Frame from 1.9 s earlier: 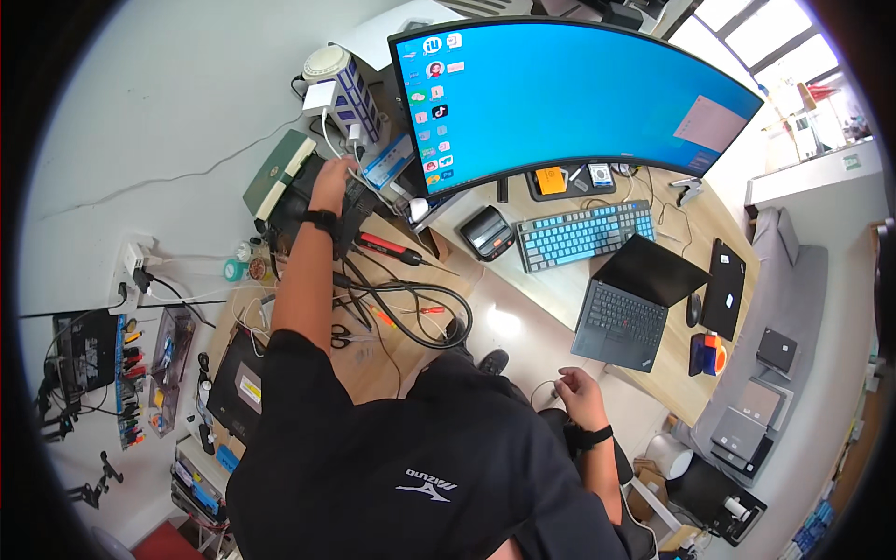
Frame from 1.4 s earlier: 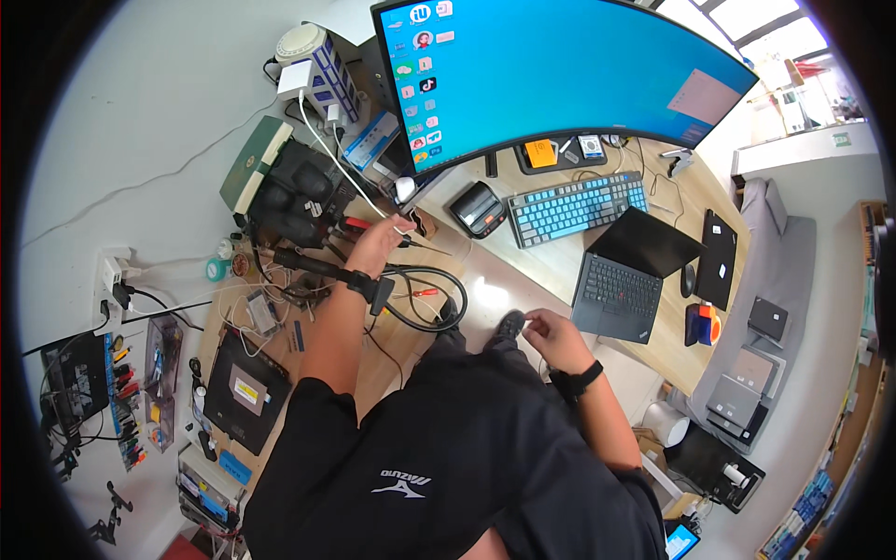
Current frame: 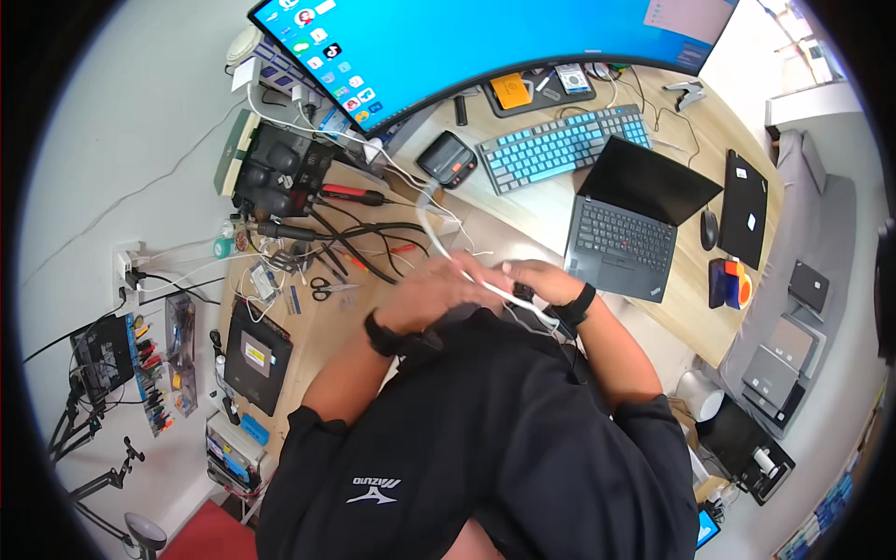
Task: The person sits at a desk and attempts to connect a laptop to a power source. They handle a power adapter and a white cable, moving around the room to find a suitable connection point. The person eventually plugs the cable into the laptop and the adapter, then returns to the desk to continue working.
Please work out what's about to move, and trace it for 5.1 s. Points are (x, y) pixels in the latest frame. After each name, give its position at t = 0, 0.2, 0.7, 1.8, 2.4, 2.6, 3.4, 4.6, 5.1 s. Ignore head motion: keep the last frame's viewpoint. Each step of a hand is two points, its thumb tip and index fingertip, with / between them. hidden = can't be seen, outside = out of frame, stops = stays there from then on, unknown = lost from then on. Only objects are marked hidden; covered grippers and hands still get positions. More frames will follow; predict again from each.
white charging cable: (437, 241) (427, 213) (489, 232) (517, 238) (539, 261) (542, 260) (578, 216) (579, 216) (494, 238)
left hand: (454, 263)/(479, 282) (352, 210)/(381, 216) (457, 255)/(445, 254) (483, 243)/(476, 230) (517, 251)/(505, 261) (536, 258)/(531, 252) (566, 214)/(565, 215) (567, 209)/(564, 210) (571, 209)/(575, 206)
right hand: (504, 263)/(491, 284) (539, 293)/(526, 333) (564, 311)/(573, 318) (604, 331)/(605, 335) (590, 299)/(598, 302) (578, 291)/(580, 287) (659, 279)/(652, 282) (679, 266)/(675, 270) (683, 266)/(679, 272)

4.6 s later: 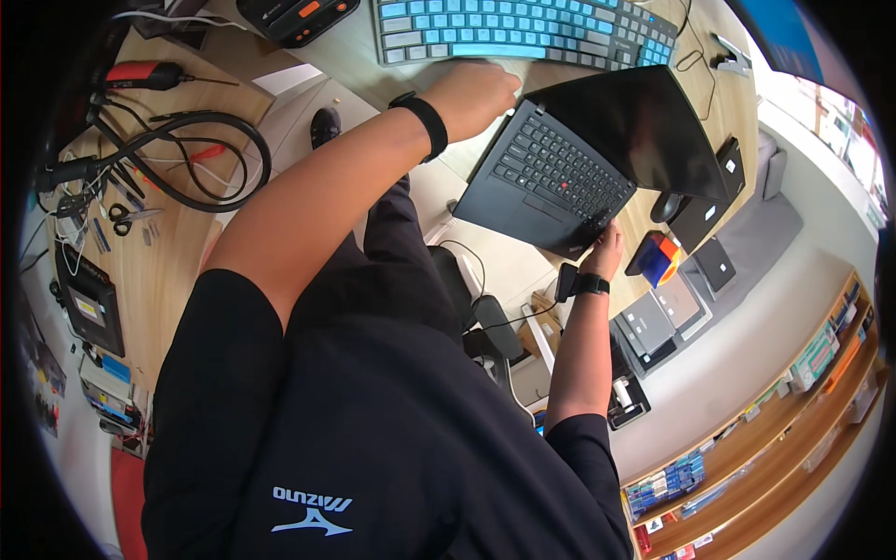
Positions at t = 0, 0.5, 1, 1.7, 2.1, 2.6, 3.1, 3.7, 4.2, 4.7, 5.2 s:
white charging cable: (510, 112) (367, 111) (420, 118) stops
left hand: (498, 103)/(493, 103) (506, 105)/(512, 102) (453, 161)/(458, 140) (430, 229)/(430, 225) (407, 391)/(431, 372) (364, 434)/(353, 416) (420, 464)/(404, 435) (378, 476)/(393, 539) (446, 454)/(473, 521) (455, 439)/(486, 520) (479, 461)/(486, 512)
right hand: (614, 220)/(605, 219) (617, 221)/(609, 223) (626, 217)/(616, 219) (631, 217)/(622, 225) (634, 214)/(626, 222) (636, 215)/(626, 224) (638, 218)/(629, 226) (611, 210)/(631, 205) (595, 194)/(624, 181) (618, 216)/(634, 210) (613, 228)/(622, 217)

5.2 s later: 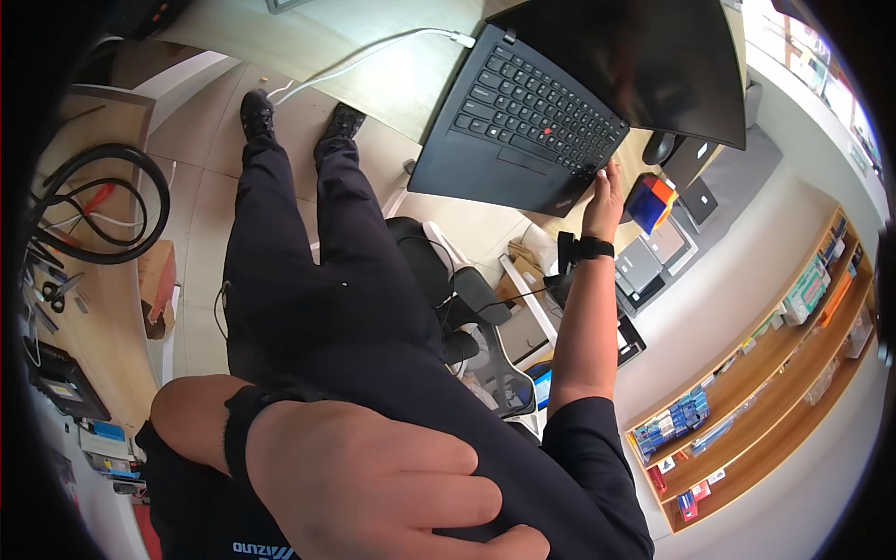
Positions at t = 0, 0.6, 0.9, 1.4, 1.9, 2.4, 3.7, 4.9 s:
white charging cable: (357, 53) (357, 53) (357, 53) (357, 53) (357, 53) (357, 53) (357, 53) (446, 47)
left hand: (510, 558)/outside (487, 557)/outside outside outside (405, 318)/(365, 307) (361, 238)/(327, 249) (403, 88)/(415, 54) (434, 40)/(434, 38)
right hand: (600, 173)/(608, 159) (600, 173)/(610, 158) (600, 171)/(611, 158) (601, 174)/(610, 160) (609, 175)/(614, 160) (615, 177)/(618, 166) (588, 177)/(608, 162) (576, 179)/(604, 166)

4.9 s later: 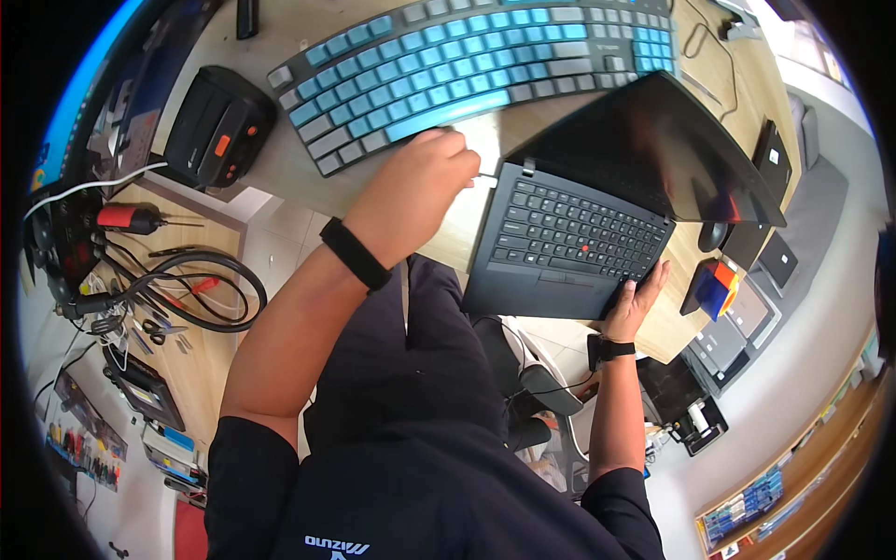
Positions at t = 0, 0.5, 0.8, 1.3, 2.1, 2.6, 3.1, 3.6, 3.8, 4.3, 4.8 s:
white charging cable: (484, 176) (488, 192) (346, 232) (367, 237) (369, 229) (379, 214) (377, 207) (394, 182) stops
left hand: (466, 180)/(465, 179) (451, 200)/(462, 189) (432, 213)/(443, 196) (475, 201)/(472, 204) (475, 190)/(482, 184) (479, 189)/(483, 184) (484, 193)/(493, 173) (481, 255)/(483, 222) (480, 263)/(474, 243) (479, 269)/(478, 259) (463, 293)/(477, 277)
right hand: (631, 280)/(661, 260) (640, 282)/(667, 261) (644, 284)/(670, 262) (644, 282)/(675, 265) (641, 283)/(668, 262) (640, 283)/(667, 262) (636, 283)/(665, 261) (629, 283)/(661, 261) (628, 281)/(661, 260) (651, 277)/(672, 262) (655, 248)/(673, 229)

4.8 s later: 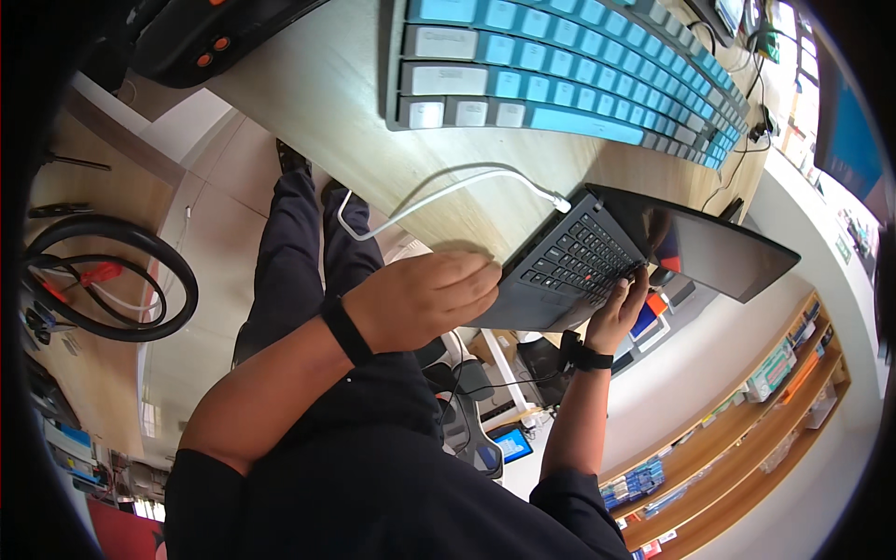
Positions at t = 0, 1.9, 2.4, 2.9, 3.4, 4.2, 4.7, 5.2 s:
left hand: (466, 305)/(488, 290) (445, 286)/(471, 286) (437, 279)/(468, 285) (436, 280)/(461, 283) (436, 284)/(465, 282) (424, 277)/(448, 276) (421, 278)/(443, 274) (448, 284)/(474, 284)
right hand: (627, 280)/(642, 265) (613, 275)/(635, 259) (605, 275)/(632, 258) (606, 275)/(636, 258) (603, 274)/(635, 258) (593, 274)/(626, 261) (598, 273)/(633, 259) (608, 272)/(638, 257)

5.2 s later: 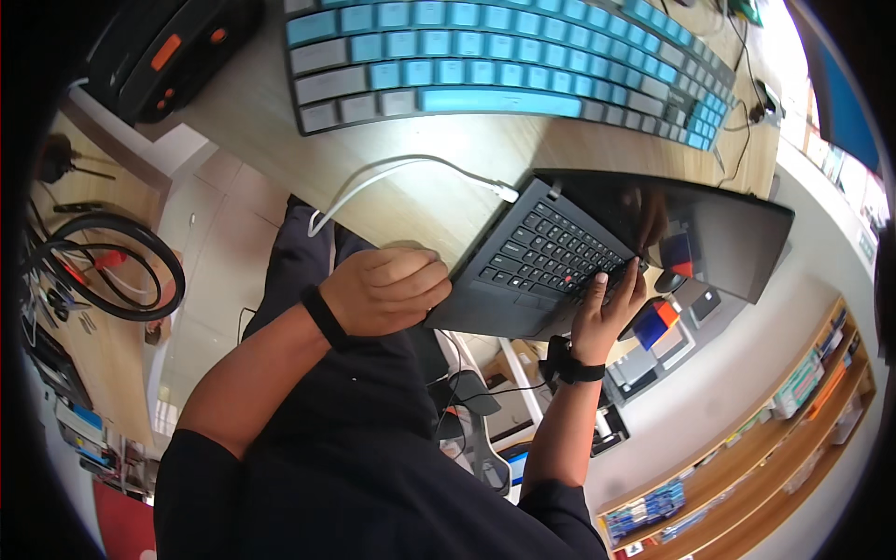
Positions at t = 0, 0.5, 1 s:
left hand: (422, 287)/(444, 286) (431, 284)/(455, 289) (434, 291)/(462, 290)

